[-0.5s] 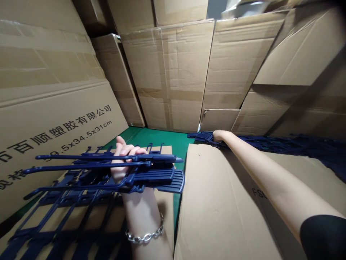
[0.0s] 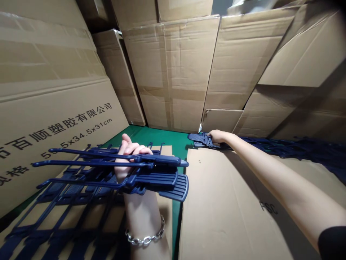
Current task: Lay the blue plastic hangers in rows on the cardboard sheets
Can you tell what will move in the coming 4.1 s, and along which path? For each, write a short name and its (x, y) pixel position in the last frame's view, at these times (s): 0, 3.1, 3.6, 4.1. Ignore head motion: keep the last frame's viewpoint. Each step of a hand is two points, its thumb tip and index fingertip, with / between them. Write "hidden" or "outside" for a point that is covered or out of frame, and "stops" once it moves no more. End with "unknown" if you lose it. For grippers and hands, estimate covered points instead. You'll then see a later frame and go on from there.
bunch of blue plastic hangers: (127, 173) hidden hidden (147, 160)
blue plastic hanger: hidden (215, 138) (210, 131) (212, 177)
right hand: (213, 143)/(208, 143) (221, 141)/(220, 142) (220, 134)/(215, 134) (226, 168)/(214, 162)

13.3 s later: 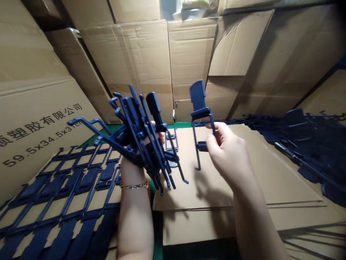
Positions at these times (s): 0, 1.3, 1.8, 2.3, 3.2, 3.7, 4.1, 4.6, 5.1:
bunch of blue plastic hangers: (138, 137) hidden (131, 133) (125, 133) (125, 133) (124, 134) (131, 136) (159, 143) (135, 137)
blue plastic hanger: (202, 123) (201, 167) (194, 160) (186, 150) (186, 148) (185, 148) (183, 144) stops
blue plastic hanger: hidden hidden hidden hidden hidden hidden hidden (190, 139) (215, 140)
right hand: (209, 137)/(203, 133) (212, 156)/(204, 155) (191, 169)/(191, 164) (182, 176)/(185, 162) (165, 186)/(166, 165) (178, 175)/(184, 171) (178, 162)/(178, 157) (187, 137)/(180, 140) (229, 139)/(217, 140)

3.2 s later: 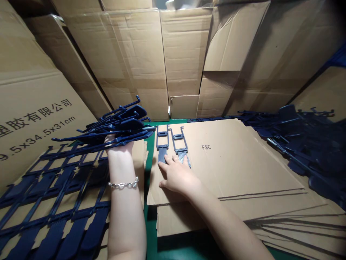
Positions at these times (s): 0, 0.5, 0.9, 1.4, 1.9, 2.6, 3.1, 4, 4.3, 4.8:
bunch of blue plastic hangers: (116, 130) (115, 131) (122, 133) (149, 139) (125, 134) (126, 135) (125, 134) (127, 134) stops
blue plastic hanger: hidden hidden hidden (181, 135) (209, 136) (205, 143) (206, 150) (194, 142) (194, 140) (193, 138)
left hand: (116, 126)/(115, 110) (116, 124)/(114, 113) (122, 124)/(127, 121) (159, 133)/(167, 130) (139, 121)/(138, 114) (135, 117)/(134, 108) (134, 116)/(133, 108) (136, 117)/(137, 111) stops
right hand: (159, 184)/(160, 163) (172, 172)/(178, 168) (172, 159)/(172, 154) (178, 133)/(172, 136) (222, 135)/(211, 137) (213, 142)/(206, 142) (213, 154)/(207, 154) (192, 165)/(192, 168) (191, 157)/(192, 146) (199, 156)/(188, 149)

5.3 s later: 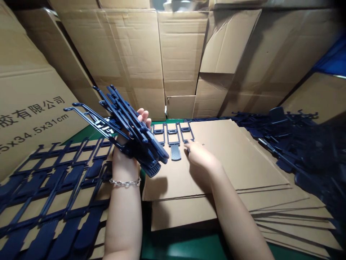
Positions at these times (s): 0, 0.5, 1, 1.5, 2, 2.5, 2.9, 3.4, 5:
bunch of blue plastic hangers: (130, 132) (141, 133) (133, 134) (133, 135) (133, 135) (146, 136) (147, 137) (141, 136) hidden
blue plastic hanger: hidden (167, 131) (219, 125) (208, 145) (202, 140) stops
blue plastic hanger: hidden hidden hidden hidden hidden hidden (165, 118) (205, 119) (240, 112)
left hand: (141, 119)/(142, 111) (154, 121)/(159, 114) (145, 120)/(147, 109) (145, 119)/(146, 110) (144, 119)/(146, 109) (159, 120)/(163, 110) (166, 124)/(168, 114) (155, 120)/(162, 113) unknown
right hand: (191, 152)/(183, 147) (170, 144)/(163, 137) (218, 137)/(218, 131) (209, 158)/(208, 148) (201, 159)/(202, 145) (184, 134)/(179, 139) (177, 139)/(179, 147) (221, 120)/(220, 128) (198, 123)/(202, 122)

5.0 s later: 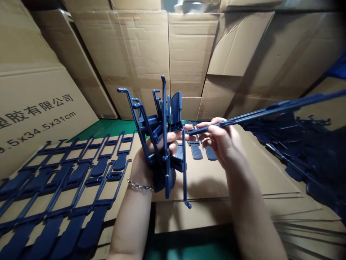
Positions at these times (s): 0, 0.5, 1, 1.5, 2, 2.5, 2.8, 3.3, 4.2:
bunch of blue plastic hangers: hidden hidden hidden (142, 125) (140, 124) (145, 126) (164, 135) (172, 149) (146, 133)
blue plastic hanger: (254, 116) (229, 146) (224, 143) (225, 141) (220, 139) (219, 140) hidden hidden (220, 141)
blue plastic hanger: hidden hidden hidden hidden hidden hidden (182, 136) (203, 151) (257, 132)
right hand: (209, 125)/(211, 124) (227, 157)/(230, 154) (218, 159)/(222, 163) (218, 153)/(218, 146) (222, 153)/(217, 146) (219, 151)/(218, 150) (206, 139)/(199, 131) (218, 136)/(208, 130) (265, 140)/(265, 140)

